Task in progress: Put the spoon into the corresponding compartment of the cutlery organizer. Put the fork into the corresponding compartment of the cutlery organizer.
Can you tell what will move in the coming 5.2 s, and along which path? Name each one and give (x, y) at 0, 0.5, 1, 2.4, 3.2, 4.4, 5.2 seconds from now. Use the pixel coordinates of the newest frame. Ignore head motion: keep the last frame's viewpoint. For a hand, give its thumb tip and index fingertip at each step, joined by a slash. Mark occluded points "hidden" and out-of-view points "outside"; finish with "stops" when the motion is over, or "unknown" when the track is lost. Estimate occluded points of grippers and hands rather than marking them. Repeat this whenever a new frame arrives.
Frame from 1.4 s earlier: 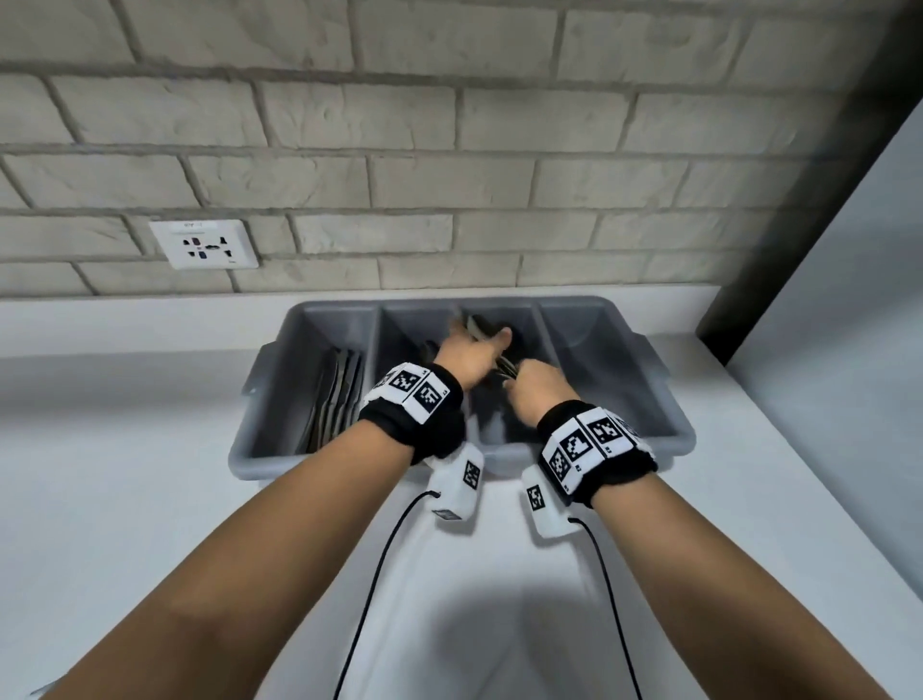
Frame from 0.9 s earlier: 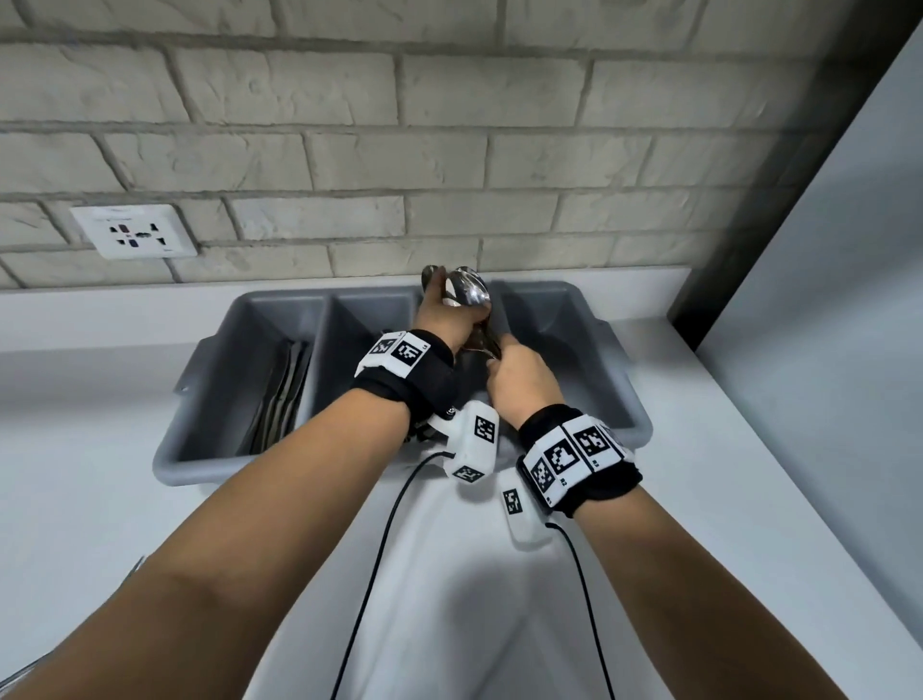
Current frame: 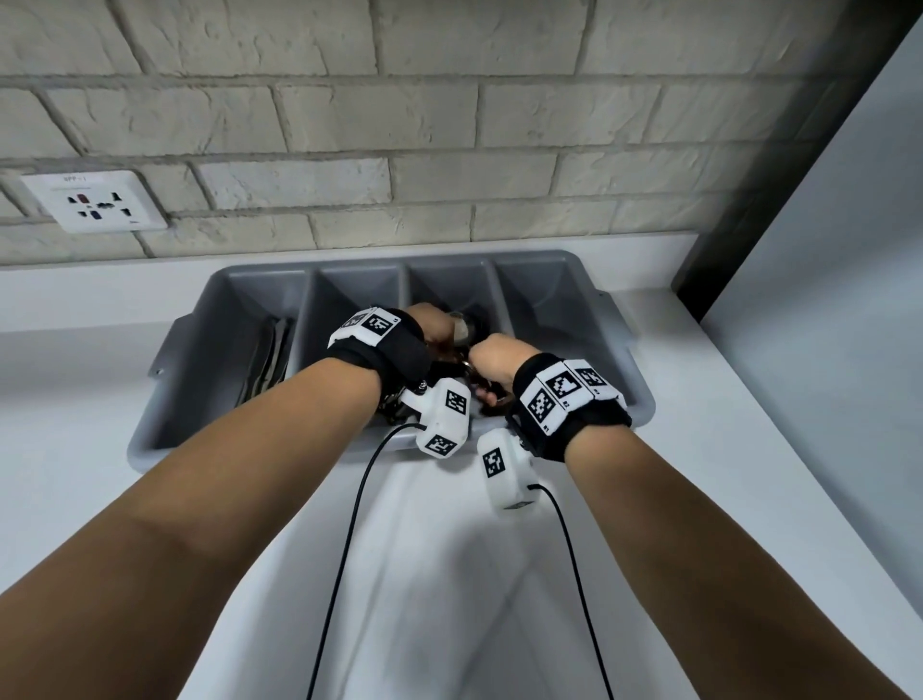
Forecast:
bunch of metal spoons: (469, 355) (455, 355) (444, 345) stops
bunch of metal forks: hidden hidden outside (95, 667) (128, 641) (163, 651) (223, 606)
left hand: (455, 338)/(458, 341) (438, 326)/(438, 322) (199, 495)/(209, 466) (158, 648)/(130, 617) (99, 622)/(123, 605) (216, 572)/(222, 618) (287, 529)/(293, 556)
right hand: (476, 366)/(470, 380) (474, 362)/(467, 353) (346, 459)/(326, 446) (206, 565)/(174, 582) (232, 509)/(228, 504) (324, 465)/(292, 476) (314, 452)/(309, 431)

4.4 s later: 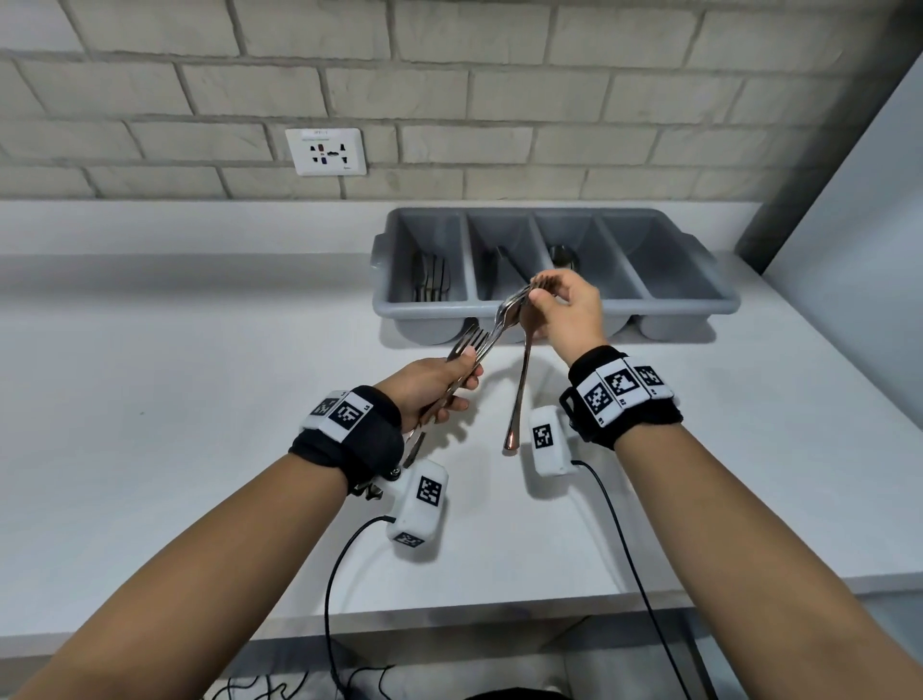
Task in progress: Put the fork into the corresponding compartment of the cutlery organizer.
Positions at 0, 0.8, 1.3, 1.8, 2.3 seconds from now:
bunch of metal forks: (480, 354) (497, 348) (473, 310) (474, 297) (512, 293)
left hand: (472, 348)/(478, 374) (510, 331)/(522, 340) (478, 297)/(486, 293) (482, 280)/(490, 289) (524, 302)/(538, 315)
right hand: (535, 292)/(531, 282) (522, 289)/(515, 279) (475, 343)/(463, 370) (480, 338)/(473, 351) (522, 332)/(501, 344)

